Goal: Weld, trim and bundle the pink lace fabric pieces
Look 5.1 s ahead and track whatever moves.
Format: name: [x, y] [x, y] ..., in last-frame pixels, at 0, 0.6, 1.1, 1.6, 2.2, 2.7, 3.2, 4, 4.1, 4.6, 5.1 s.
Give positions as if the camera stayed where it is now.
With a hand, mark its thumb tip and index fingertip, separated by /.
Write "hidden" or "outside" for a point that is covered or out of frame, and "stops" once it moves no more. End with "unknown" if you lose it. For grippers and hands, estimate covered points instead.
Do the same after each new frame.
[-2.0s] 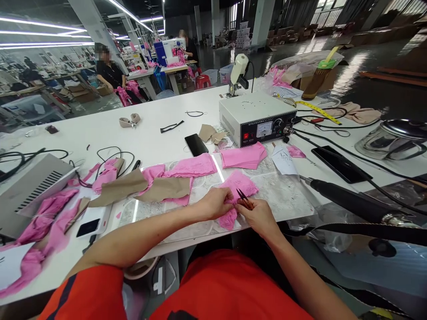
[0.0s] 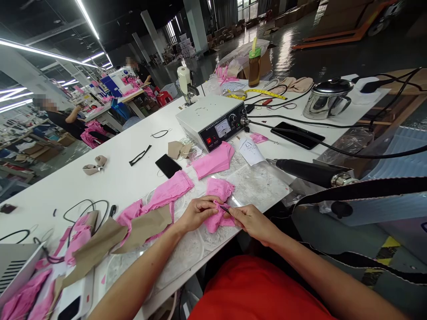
thread snips: [228, 211] [227, 210] [228, 210] [227, 210] [228, 210] [244, 180] [231, 180] [186, 150] [179, 158] [184, 211] [179, 212]
pink lace fabric stack: [218, 204] [218, 203] [219, 204] [219, 203] [218, 202] [222, 201] [220, 195] [174, 182] [163, 177] [168, 200] [168, 200]
tan paper pattern piece: [147, 228] [147, 228] [147, 228] [147, 228] [147, 228] [147, 228] [147, 228] [147, 228] [147, 228] [159, 246] [113, 250]
tan paper pattern piece: [97, 246] [97, 246] [97, 246] [97, 246] [97, 246] [97, 246] [97, 246] [97, 246] [97, 246] [97, 246] [113, 237]
left hand: [220, 211]/[222, 213] [220, 211]/[222, 213] [220, 211]/[222, 212] [219, 211]/[223, 212] [220, 210]/[223, 214] [229, 220]/[224, 210] [241, 215]/[228, 209] [146, 192]/[151, 187] [145, 196]/[150, 190] [162, 273]/[158, 242] [94, 267]/[104, 263]
right hand: [227, 207]/[223, 222] [226, 208]/[227, 224] [228, 206]/[226, 223] [226, 206]/[225, 222] [226, 207]/[226, 221] [238, 183]/[241, 185] [232, 184]/[235, 186] [176, 163]/[182, 156] [172, 170]/[177, 164] [177, 224]/[184, 219] [172, 224]/[179, 220]

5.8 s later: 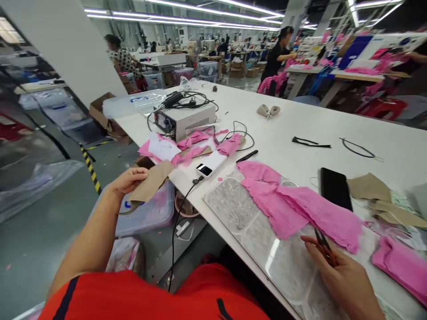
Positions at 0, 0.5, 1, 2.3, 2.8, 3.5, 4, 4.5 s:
thread snips: [325, 247] [308, 247] [288, 231] outside [374, 298] [388, 289] [368, 292] [362, 300]
pink lace fabric stack: [277, 209] [277, 209] [277, 209] [293, 254] [288, 252] [291, 250] [293, 253] [305, 256]
right hand: [306, 245]/[302, 240] [289, 240]/[289, 236] [285, 230]/[279, 226] outside/[358, 315] [348, 279]/[338, 278] [352, 268]/[356, 268] [339, 272]/[329, 265] [331, 278]/[319, 274]

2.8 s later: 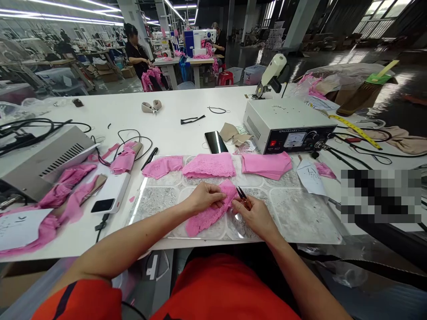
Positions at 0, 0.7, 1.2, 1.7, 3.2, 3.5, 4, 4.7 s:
thread snips: [244, 198] [244, 189] [241, 198] [239, 206] [233, 211] stops
pink lace fabric stack: [211, 212] [211, 209] [213, 209] [218, 205] [226, 202] stops
left hand: [229, 196]/[224, 201] [232, 197]/[218, 199] [224, 192]/[215, 199] [227, 195]/[218, 203] [225, 209]/[230, 201] stops
right hand: [232, 200]/[233, 202] [229, 193]/[234, 189] [227, 201]/[226, 199] [224, 209]/[223, 211] [235, 208]/[230, 223] [234, 208]/[228, 223] [233, 209]/[232, 226] [233, 211]/[244, 226]

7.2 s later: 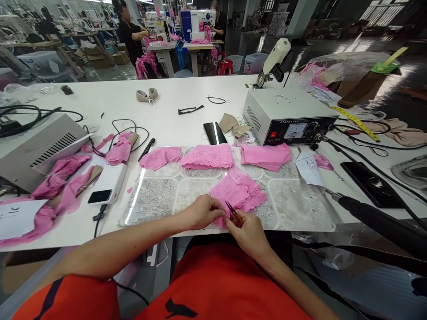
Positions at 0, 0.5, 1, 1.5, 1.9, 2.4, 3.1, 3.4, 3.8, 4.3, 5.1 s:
thread snips: [234, 214] [237, 211] [245, 202] [250, 200] [241, 207] [241, 208] [241, 209] [283, 206] [262, 180] [258, 191] [263, 209]
pink lace fabric stack: [238, 195] [237, 193] [243, 189] [249, 189] [248, 189] [247, 189] [247, 189] [246, 192] [240, 193] [237, 192] [241, 201]
left hand: [224, 213]/[224, 221] [224, 216]/[223, 216] [232, 209]/[224, 215] [234, 206]/[232, 207] [232, 205]/[234, 207] [233, 205]/[233, 208] [234, 205]/[235, 211] [236, 216]/[239, 213] [249, 223]/[241, 207] [228, 214]/[233, 208] [220, 211]/[222, 211]
right hand: [225, 217]/[232, 228] [227, 215]/[236, 225] [236, 203]/[238, 212] [250, 201]/[240, 208] [246, 206]/[240, 225] [245, 206]/[239, 226] [244, 208]/[236, 225] [270, 201]/[264, 201] [256, 182]/[258, 181] [263, 194]/[250, 185] [257, 215]/[255, 200]

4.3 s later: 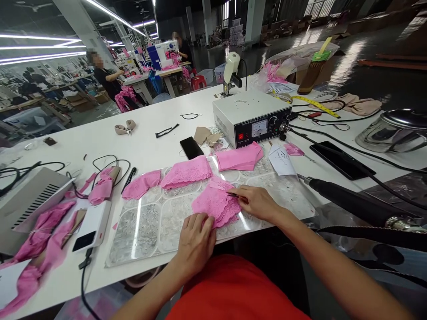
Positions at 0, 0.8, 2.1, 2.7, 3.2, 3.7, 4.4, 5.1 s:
thread snips: [238, 196] [244, 213] [235, 184] [207, 198] [199, 169] [194, 186] [201, 165] [204, 176]
pink lace fabric stack: [216, 203] [221, 212] [196, 206] [171, 216] [167, 182] [173, 181] [173, 187] [186, 176]
left hand: [211, 228]/[214, 220] [202, 227]/[205, 226] [183, 194]/[185, 198] [154, 201]/[165, 206] [148, 172]/[152, 174] [157, 169]/[165, 169] [147, 175]/[148, 178] [172, 189]/[178, 185]
right hand: [242, 198]/[229, 192] [240, 221]/[236, 206] [219, 194]/[216, 183] [196, 212]/[194, 200] [188, 177]/[199, 179] [180, 194]/[184, 186] [191, 173]/[198, 176] [210, 176]/[197, 175]

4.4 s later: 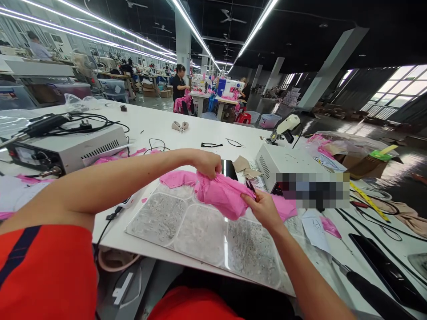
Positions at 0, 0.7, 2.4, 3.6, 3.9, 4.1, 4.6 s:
thread snips: [252, 189] [235, 199] [253, 218] [250, 231] [240, 220] [238, 214] [238, 231]
pink lace fabric stack: [177, 180] [177, 180] [220, 234] [225, 225] stops
left hand: [211, 174]/[211, 176] [204, 194]/[209, 193] [230, 211]/[227, 223] [201, 220]/[200, 216] [203, 229]/[204, 222] [202, 226]/[200, 225] [201, 229]/[206, 227]
right hand: [241, 192]/[242, 197] [241, 202]/[229, 194] [242, 221]/[238, 219] [245, 234]/[245, 229] [233, 228]/[233, 219] [240, 221]/[236, 221] [245, 233]/[235, 227]

